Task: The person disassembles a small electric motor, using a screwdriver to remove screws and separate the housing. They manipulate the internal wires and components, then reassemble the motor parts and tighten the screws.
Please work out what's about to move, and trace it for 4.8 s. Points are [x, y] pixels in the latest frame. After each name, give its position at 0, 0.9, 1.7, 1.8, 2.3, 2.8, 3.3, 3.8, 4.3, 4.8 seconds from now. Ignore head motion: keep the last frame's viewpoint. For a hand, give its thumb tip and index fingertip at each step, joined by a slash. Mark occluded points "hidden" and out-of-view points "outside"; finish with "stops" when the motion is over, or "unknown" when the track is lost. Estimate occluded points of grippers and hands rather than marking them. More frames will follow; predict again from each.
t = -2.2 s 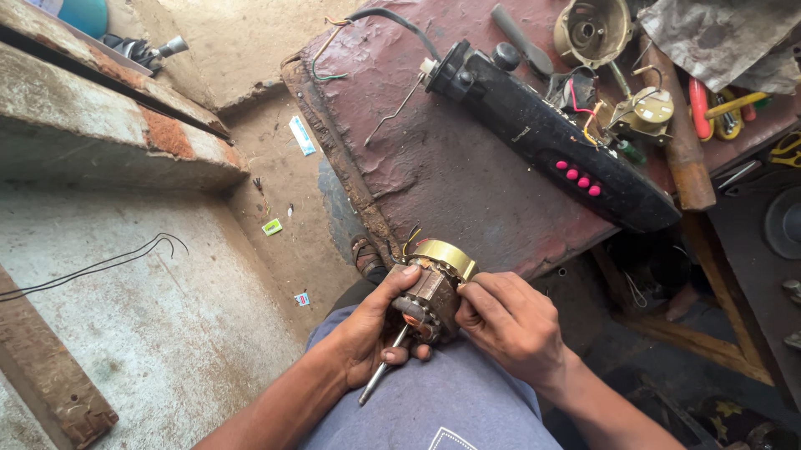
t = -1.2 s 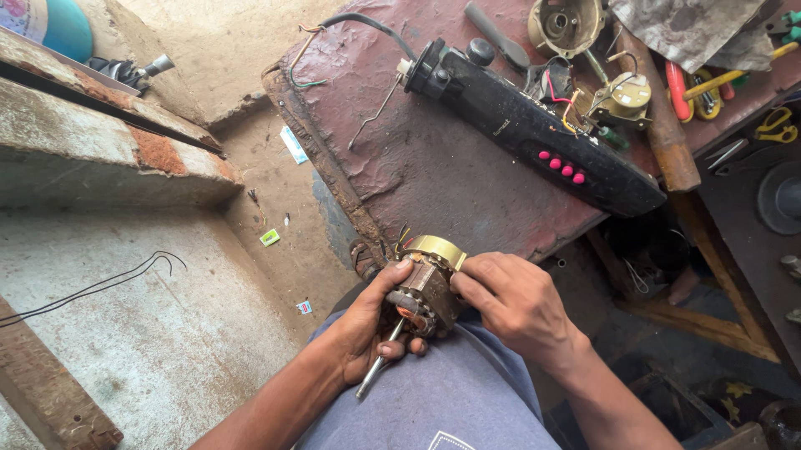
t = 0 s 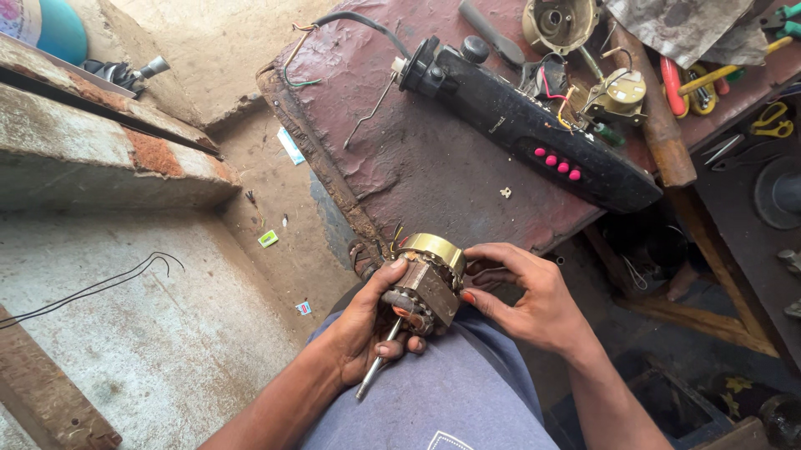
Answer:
small electric motor with brass housing: [424, 285] [421, 290] [418, 302] [420, 304] [438, 334] [452, 344] [454, 351] [452, 357] [451, 364] [452, 352]
left hand: [398, 258]/[433, 294] [391, 262]/[435, 297] [378, 272]/[431, 307] [381, 278]/[432, 312] [438, 390]/[424, 283] [435, 404]/[428, 285] [438, 413]/[431, 293] [433, 417]/[430, 304] [428, 428]/[427, 320] [447, 414]/[409, 316]
right hand: [468, 293]/[468, 252] [469, 294]/[465, 255] [489, 304]/[477, 273] [489, 305]/[476, 262] [484, 405]/[449, 255] [466, 400]/[439, 282] [551, 365]/[502, 324] [490, 367]/[476, 336] [493, 393]/[474, 329] [464, 424]/[435, 301]

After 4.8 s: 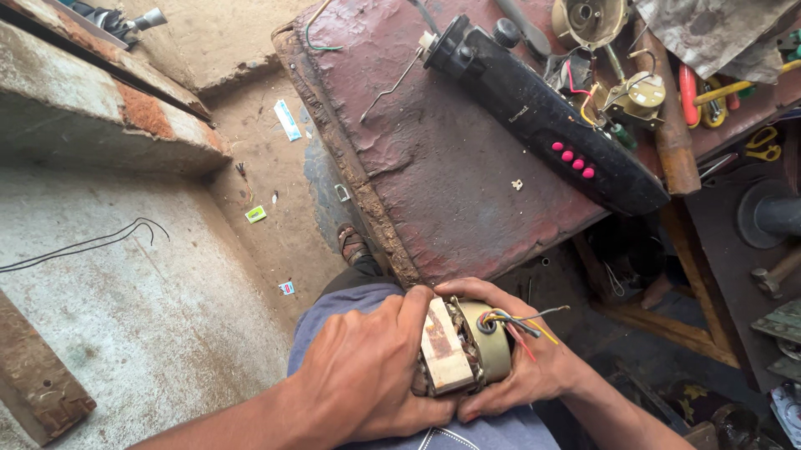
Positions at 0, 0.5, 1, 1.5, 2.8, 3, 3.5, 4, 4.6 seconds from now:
small electric motor with brass housing: [461, 344] [462, 346] [449, 327] [451, 330] [428, 315] [433, 319] [462, 238] [469, 236] [471, 237]
left hand: [453, 406]/[418, 304] [443, 409]/[429, 288] [448, 378]/[419, 296] [451, 383]/[424, 301] [423, 310]/[427, 313] [430, 342]/[403, 289] [445, 277]/[456, 193] [485, 276]/[502, 226] [460, 228]/[505, 201]
right hand: [469, 417]/[444, 291] [475, 411]/[448, 291] [469, 385]/[436, 276] [471, 391]/[435, 282] [453, 365]/[439, 256] [455, 369]/[453, 243] [464, 278]/[472, 195] [469, 276]/[476, 209] [465, 263]/[480, 180]

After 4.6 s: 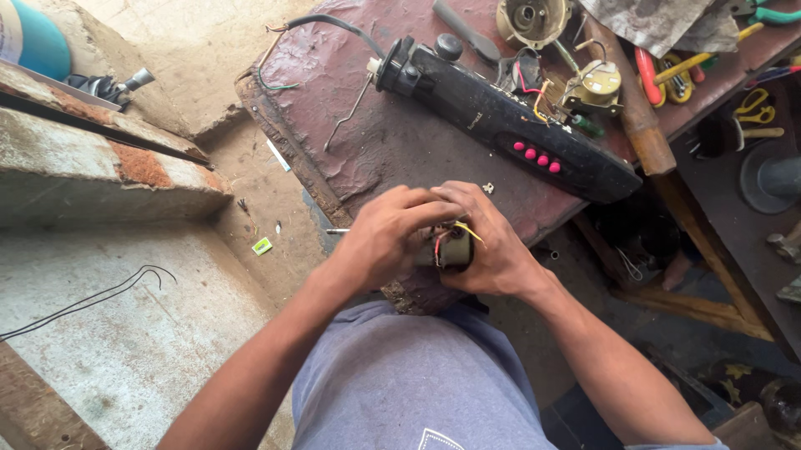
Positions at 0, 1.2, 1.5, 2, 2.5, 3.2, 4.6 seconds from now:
small electric motor with brass housing: [438, 245] [439, 233] [446, 241] [442, 232] [438, 230] [439, 226] [435, 238]
left hand: [425, 238]/[460, 207] [429, 243]/[460, 195] [445, 232]/[465, 217] [449, 199]/[443, 179] [436, 210]/[450, 201] [453, 219]/[453, 190] [433, 287]/[415, 193]
right hand: [442, 269]/[436, 190] [443, 273]/[426, 196] [443, 267]/[432, 191] [444, 268]/[436, 182] [444, 265]/[434, 190] [448, 263]/[433, 181] [450, 283]/[431, 197]

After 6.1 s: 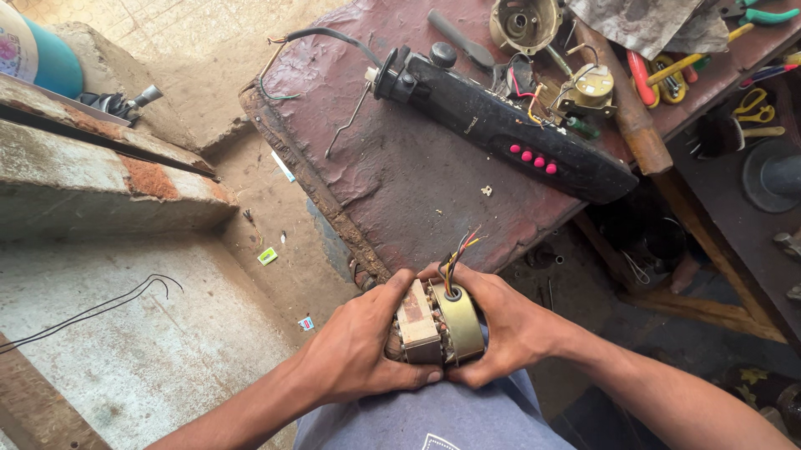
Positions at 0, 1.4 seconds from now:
small electric motor with brass housing: [434, 324] [422, 338]
left hand: [434, 378]/[407, 268] [424, 286]/[430, 228]

